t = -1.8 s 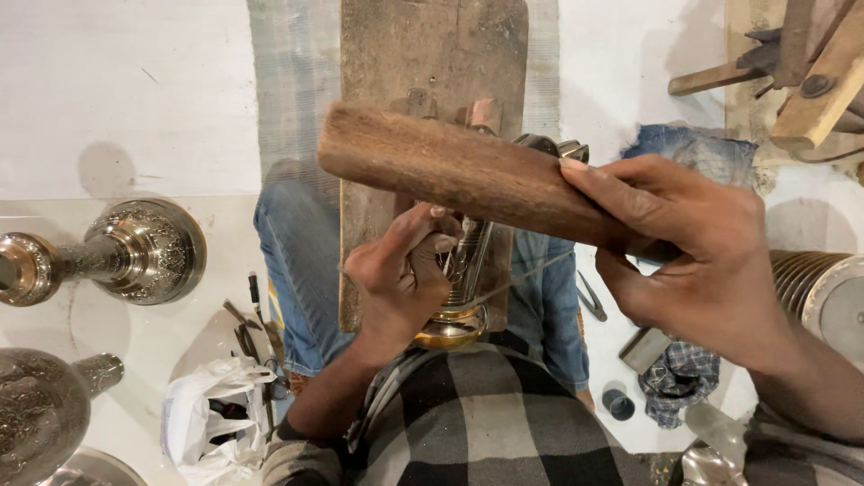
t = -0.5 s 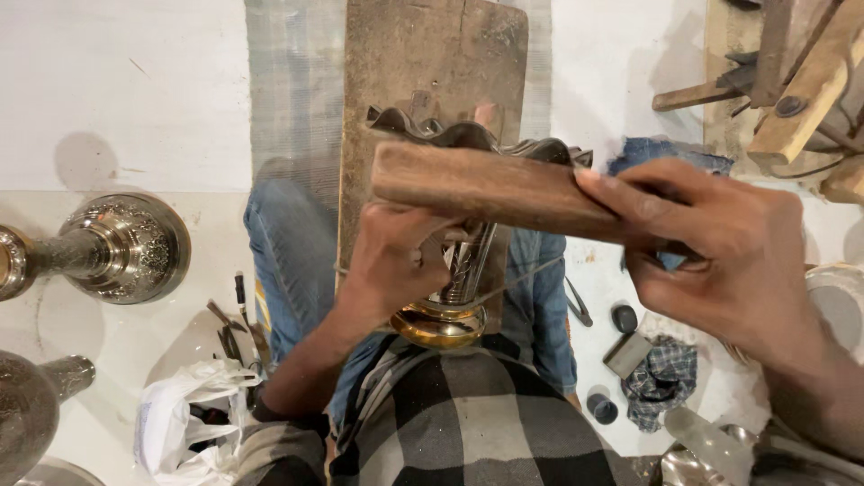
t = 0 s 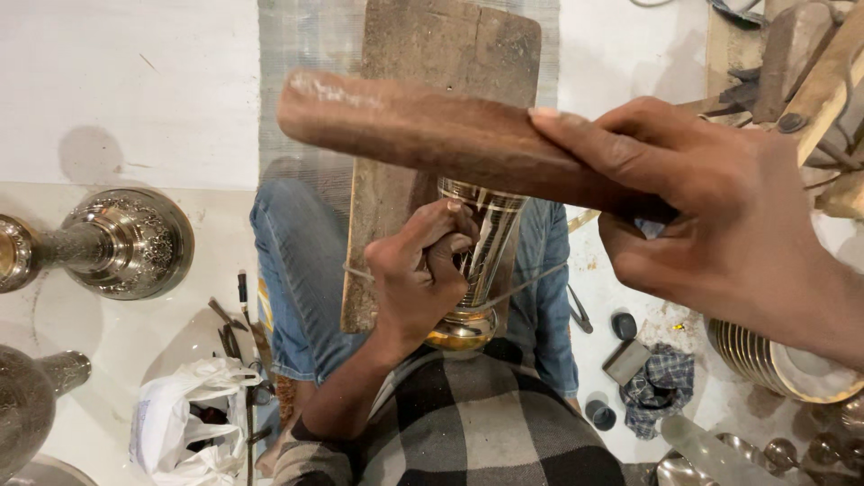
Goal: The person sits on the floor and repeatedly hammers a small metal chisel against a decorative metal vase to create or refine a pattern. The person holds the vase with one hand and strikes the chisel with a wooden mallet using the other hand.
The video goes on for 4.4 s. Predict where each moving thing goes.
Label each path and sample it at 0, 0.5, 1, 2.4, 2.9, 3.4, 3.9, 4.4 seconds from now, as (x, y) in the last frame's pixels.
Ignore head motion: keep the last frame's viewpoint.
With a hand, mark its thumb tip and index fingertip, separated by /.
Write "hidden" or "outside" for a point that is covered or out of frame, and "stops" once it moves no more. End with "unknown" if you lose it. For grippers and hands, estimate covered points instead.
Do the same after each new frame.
wooden mallet stick: (479, 146) (508, 161) (521, 157) (706, 143) (641, 247) (566, 289) (619, 304) (587, 229)
small metal chisel: (456, 216) (469, 213) (472, 210) (359, 231) (487, 211) (532, 240) (531, 259) (499, 236)
metal vase with wavy rim: (479, 236) (479, 236) (479, 236) (477, 223) stops
left hand: (447, 232)/(463, 207) (454, 216)/(473, 209) (448, 215)/(473, 194) (380, 237)/(358, 216) (481, 234)/(496, 199) (473, 233)/(548, 227) (483, 231)/(551, 245) (465, 240)/(518, 216)
right hand: (616, 203)/(547, 108) (633, 215)/(581, 137) (620, 221)/(588, 120) (580, 171)/(613, 162) (550, 262)/(570, 241) (543, 339)/(567, 304) (606, 341)/(634, 328) (658, 298)/(649, 233)

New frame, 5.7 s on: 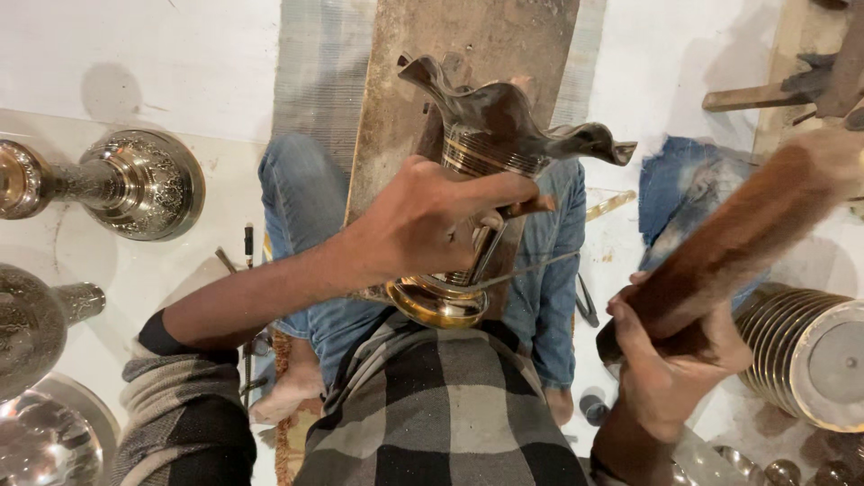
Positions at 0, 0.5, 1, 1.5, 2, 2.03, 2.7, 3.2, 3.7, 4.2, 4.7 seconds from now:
wooden mallet stick: (722, 250) (661, 283) (586, 337) (604, 317) (643, 195) (669, 166) (600, 206) (644, 246) (608, 279) (625, 262) (717, 399)
small metal chisel: (524, 208) (544, 240) (530, 273) (527, 253) (508, 214) (504, 211) (519, 218) (516, 235) (514, 201) (510, 212) (527, 257)
left hand: (473, 223)/(533, 186) (499, 222)/(571, 228) (523, 242)/(543, 268) (497, 219)/(546, 246) (453, 214)/(512, 196) (452, 217)/(506, 191) (461, 224)/(521, 202) (465, 229)/(519, 216) (465, 195)/(529, 190) (480, 213)/(534, 199) (493, 218)/(549, 253)
right hand: (621, 303)/(656, 273) (594, 318)/(613, 319) (553, 352)/(603, 346) (593, 351)/(634, 323) (648, 277)/(665, 181) (650, 283)/(648, 184) (641, 290)/(654, 211) (625, 297)/(676, 243) (572, 337)/(615, 282) (646, 338)/(679, 283) (606, 372)/(696, 373)

